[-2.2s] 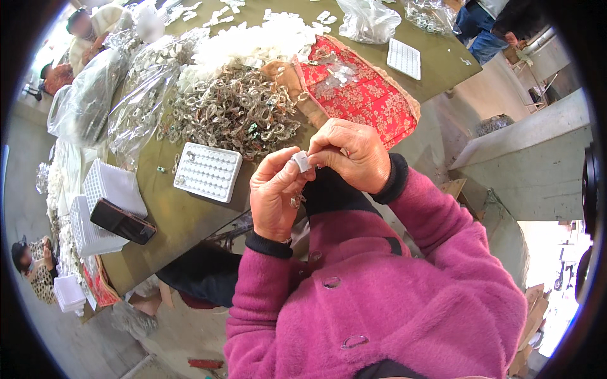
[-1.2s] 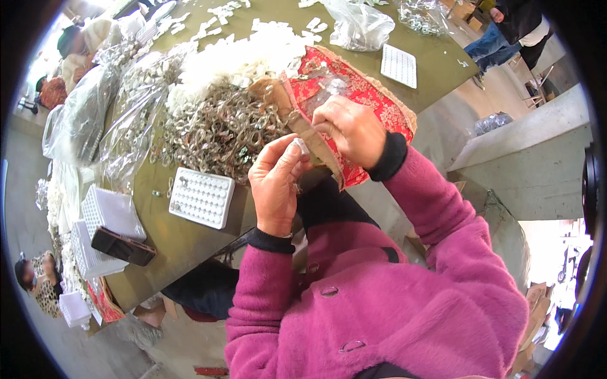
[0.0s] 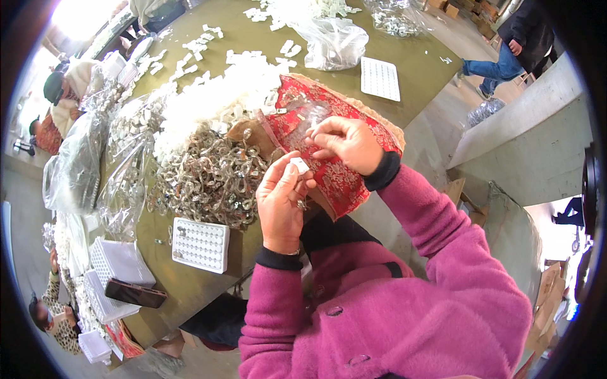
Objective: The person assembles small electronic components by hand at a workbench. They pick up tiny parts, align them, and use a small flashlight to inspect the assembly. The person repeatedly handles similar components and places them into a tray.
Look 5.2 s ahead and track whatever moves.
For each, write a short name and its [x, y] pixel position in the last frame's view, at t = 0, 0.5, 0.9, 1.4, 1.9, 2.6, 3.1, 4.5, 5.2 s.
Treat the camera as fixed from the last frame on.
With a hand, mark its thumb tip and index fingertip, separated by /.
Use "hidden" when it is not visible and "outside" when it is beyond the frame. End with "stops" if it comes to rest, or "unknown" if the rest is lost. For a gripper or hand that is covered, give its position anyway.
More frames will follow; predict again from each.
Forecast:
white plastic battery case with LED wire: [300, 167] [298, 179] [284, 199] [276, 220] [271, 232] [265, 233] [272, 228] [279, 213] [280, 199]
left hand: [290, 167]/[294, 154] [288, 178]/[293, 165] [270, 201]/[275, 182] [262, 222]/[270, 200] [255, 237]/[260, 217] [252, 237]/[255, 218] [257, 232]/[262, 212] [268, 216]/[272, 200] [269, 201]/[271, 190]
right hand: [321, 133]/[316, 131] [324, 150]/[319, 145] [307, 177]/[302, 176] [296, 188]/[287, 187] [280, 217]/[277, 209] [275, 224]/[274, 221] [281, 222]/[279, 217] [286, 208]/[283, 203] [336, 143]/[331, 135]

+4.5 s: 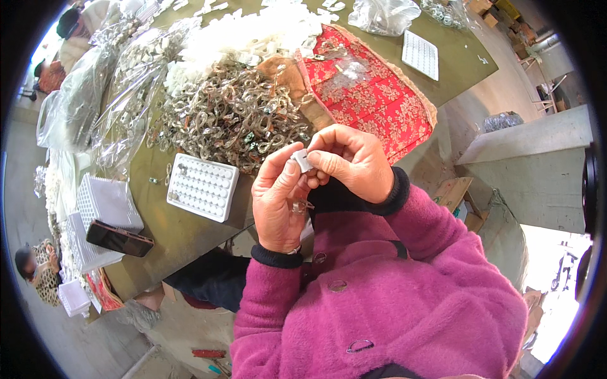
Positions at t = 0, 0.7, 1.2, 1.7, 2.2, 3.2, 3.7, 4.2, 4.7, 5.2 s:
white plastic battery case with LED wire: [303, 161] [304, 147] [301, 151] [307, 156] [304, 168] [302, 188] [296, 184] [198, 137] hidden hidden
left hand: [290, 162]/[296, 146] [292, 147]/[295, 135] [287, 154]/[293, 140] [292, 158]/[296, 141] [290, 168]/[295, 151] [294, 186]/[301, 170] [289, 184]/[294, 167] [193, 141]/[199, 122] [111, 125]/[111, 122] [153, 181]/[153, 173]
right hand: [314, 156]/[309, 150] [372, 103]/[368, 93] [358, 113]/[358, 107] [330, 151]/[327, 142] [321, 166]/[324, 160] [315, 185]/[315, 177] [306, 179]/[304, 173] [311, 159]/[307, 151] [312, 160]/[309, 153] [352, 104]/[348, 95]

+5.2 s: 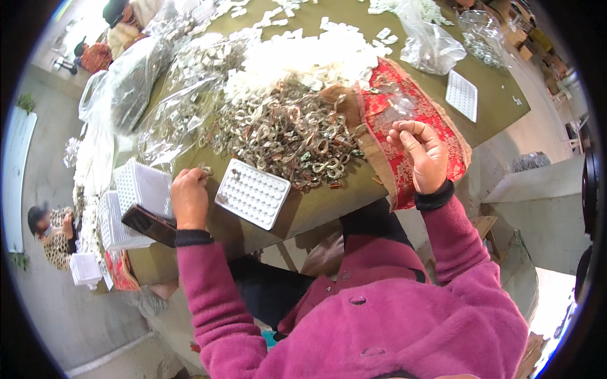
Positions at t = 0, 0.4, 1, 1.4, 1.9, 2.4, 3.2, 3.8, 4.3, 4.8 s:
coiled LED wire with small circuit board: [206, 172] [273, 197] [350, 174] [356, 181] [357, 164] [372, 146] [381, 144] [349, 199] [345, 200] [352, 213]
white hinged plastic battery case: hidden hidden hidden hidden hidden hidden [330, 176] [330, 201] [322, 197] [326, 196]
left hand: [199, 179]/[200, 171] [294, 178]/[293, 172] [337, 175]/[343, 165] [350, 185]/[348, 175] [352, 172]/[355, 159] [302, 93]/[310, 84] [342, 171]/[338, 161] [345, 200]/[336, 186] [334, 200]/[329, 183] [338, 199]/[331, 183]
right hand: [399, 138]/[396, 129] [364, 163]/[367, 129] [351, 177]/[349, 168] [363, 182]/[361, 174] [363, 165]/[357, 155] [375, 157]/[377, 149] [385, 154]/[385, 149] [354, 200]/[357, 193] [352, 204]/[349, 200] [353, 206]/[357, 197]

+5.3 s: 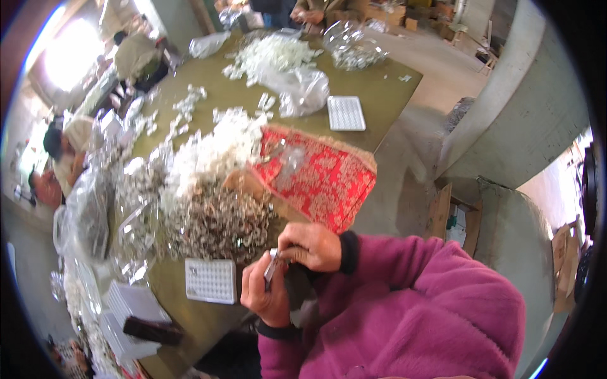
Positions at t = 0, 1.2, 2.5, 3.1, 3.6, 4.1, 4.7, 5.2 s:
coiled LED wire with small circuit board: hidden [238, 299] [282, 286] [292, 279] [289, 276] [266, 308] [258, 302] [280, 265]
white hinged plastic battery case: [271, 266] [222, 311] [273, 283] [283, 272] [282, 270] [252, 306] [241, 306] [271, 269]
left hand: [276, 262]/[267, 253] [228, 311]/[224, 302] [283, 290]/[273, 281] [299, 286]/[289, 270] [297, 283]/[289, 271] [258, 311]/[256, 302] [245, 310]/[241, 297] [287, 277]/[274, 266]
right hand: [282, 254]/[283, 248] [207, 272]/[197, 269] [281, 283]/[286, 286] [300, 276]/[293, 272] [299, 274]/[292, 269] [217, 294]/[213, 291] [212, 273]/[212, 267] [287, 268]/[289, 272]

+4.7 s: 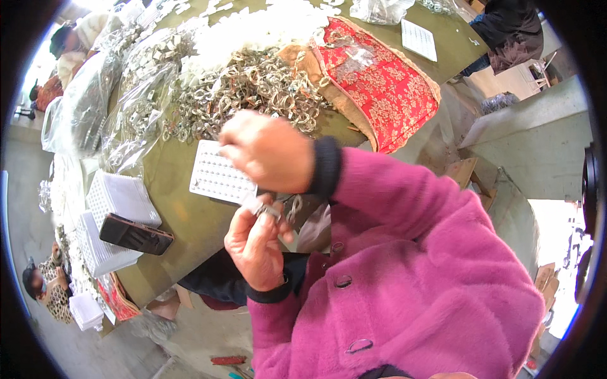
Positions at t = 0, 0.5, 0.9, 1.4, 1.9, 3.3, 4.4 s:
coiled LED wire with small circuit board: [286, 207] [328, 164] [339, 167] [358, 160] hidden hidden hidden
white hinged plastic battery case: [263, 208] [316, 166] [331, 157] [343, 144] [368, 133] [349, 136] [343, 149]
left hand: [267, 214]/[265, 197] [330, 181]/[320, 162] [347, 171]/[341, 154] [346, 159]/[340, 134] [359, 141]/[360, 125] [351, 141]/[344, 125] [334, 153]/[333, 136]
right hand: [234, 159]/[234, 152] [338, 169]/[337, 175] [348, 155]/[352, 160] [359, 147]/[353, 166] [376, 123]/[372, 141] [361, 85]/[361, 83] [354, 146]/[360, 141]

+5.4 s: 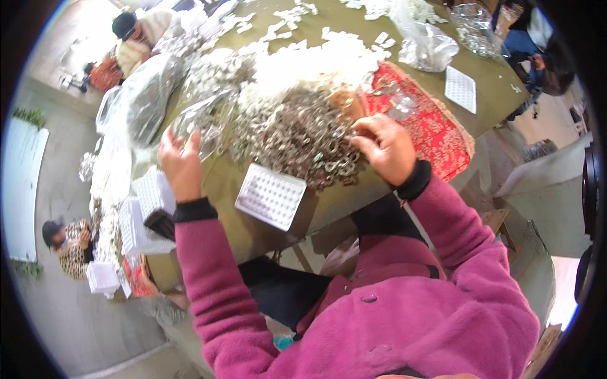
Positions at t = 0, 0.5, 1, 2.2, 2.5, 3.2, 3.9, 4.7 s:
coiled LED wire with small circuit board: hidden [370, 115] [353, 161] [351, 169] [345, 172] [358, 168] [338, 165] [345, 165]
coiled silver LED wire: hidden hidden [370, 153] [360, 155] [369, 148] [371, 157] [389, 149] hidden
left hand: [194, 128]/[177, 122] [357, 189]/[348, 175] [341, 173]/[338, 165] [355, 175]/[348, 164] [351, 173]/[346, 164] [360, 174]/[353, 168] [336, 163]/[328, 162] [345, 163]/[336, 155]
right hand: [356, 142]/[358, 129] [368, 122]/[364, 122] [355, 164]/[347, 149] [361, 168]/[359, 156] [377, 160]/[374, 144] [374, 164]/[374, 151] [402, 145]/[404, 140] [391, 160]/[386, 135]

